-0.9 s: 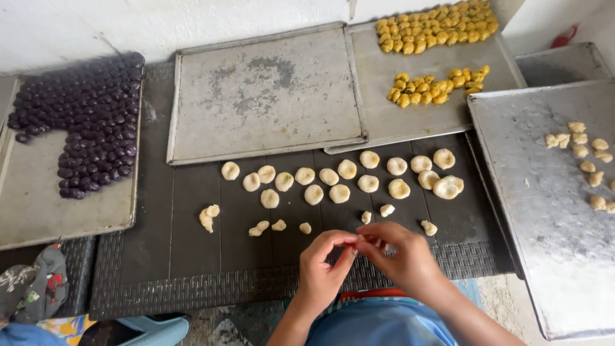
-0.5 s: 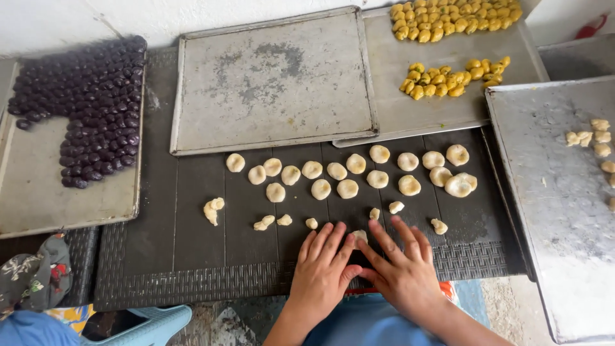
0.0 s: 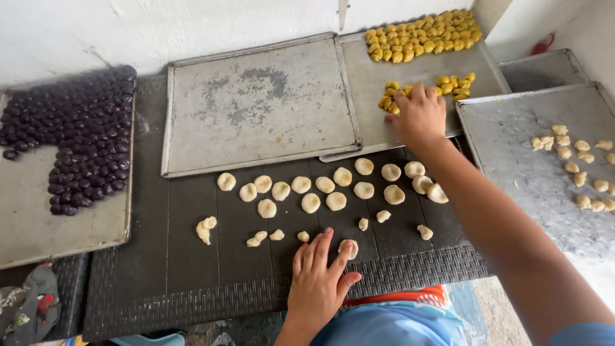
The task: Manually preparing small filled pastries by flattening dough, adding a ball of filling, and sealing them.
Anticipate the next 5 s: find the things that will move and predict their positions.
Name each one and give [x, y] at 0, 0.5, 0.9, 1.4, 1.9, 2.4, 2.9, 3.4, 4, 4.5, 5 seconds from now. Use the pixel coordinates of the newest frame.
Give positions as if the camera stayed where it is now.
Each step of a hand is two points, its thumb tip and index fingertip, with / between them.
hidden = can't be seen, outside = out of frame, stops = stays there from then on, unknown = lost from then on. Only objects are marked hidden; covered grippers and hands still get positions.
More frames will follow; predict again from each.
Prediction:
pale dough piece: [349, 249] [347, 247] [351, 248] [350, 252] [352, 256] [343, 248] [337, 252] [338, 253] [344, 248] [249, 205] [245, 203]
pale dough piece: [363, 224] [363, 224] [363, 224] [363, 224] [363, 224] [363, 224] [363, 224] [360, 223] [357, 222] [341, 237] [344, 237]
yellow filling ball: [394, 109] [396, 114] [378, 166] [351, 245] [354, 254] hidden hidden hidden hidden hidden hidden
left hand: [359, 275]/[350, 243] [370, 282]/[356, 240] [344, 255]/[340, 238] [340, 243]/[343, 245] [344, 256]/[349, 248] [345, 258]/[340, 238] [334, 249]/[334, 250] [323, 251]/[325, 244] [344, 251]/[335, 244] [279, 229]/[280, 221] [354, 263]/[338, 235]
right hand: [387, 114]/[399, 100] [405, 124]/[399, 110] [392, 111]/[397, 112] [360, 260]/[351, 251] [355, 266]/[351, 244] [350, 243]/[346, 250] [348, 254]/[335, 239] [334, 251]/[337, 232] [359, 222]/[357, 216] [340, 240]/[336, 232] [361, 228]/[356, 207]

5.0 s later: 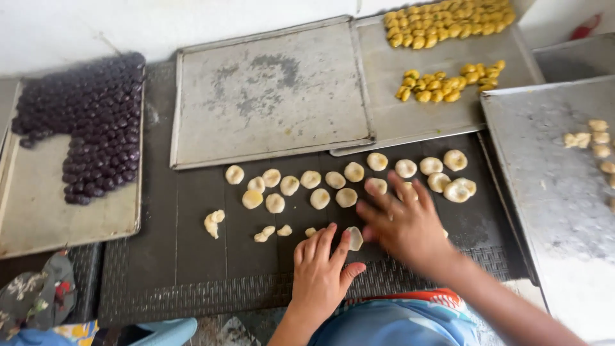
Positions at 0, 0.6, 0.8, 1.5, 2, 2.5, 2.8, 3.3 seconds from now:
pale dough piece: [354, 238] [353, 240] [354, 241] [354, 246] [363, 243] [349, 244] [353, 250] [354, 252]
yellow filling ball: [403, 93] [388, 118] [363, 211] hidden hidden hidden hidden hidden
left hand: [364, 265]/[348, 236] [365, 270]/[356, 241] [349, 242]/[347, 232] [347, 248]/[350, 238] [362, 245]/[358, 233] [348, 249]/[353, 246] [347, 246]/[348, 237] [330, 246]/[334, 237]
right hand: [372, 228]/[367, 206] [388, 124]/[389, 117] [364, 217]/[357, 203] [357, 250]/[356, 240] [362, 238]/[359, 237] [368, 242]/[353, 232] [358, 243]/[354, 236] [354, 252]/[353, 233]

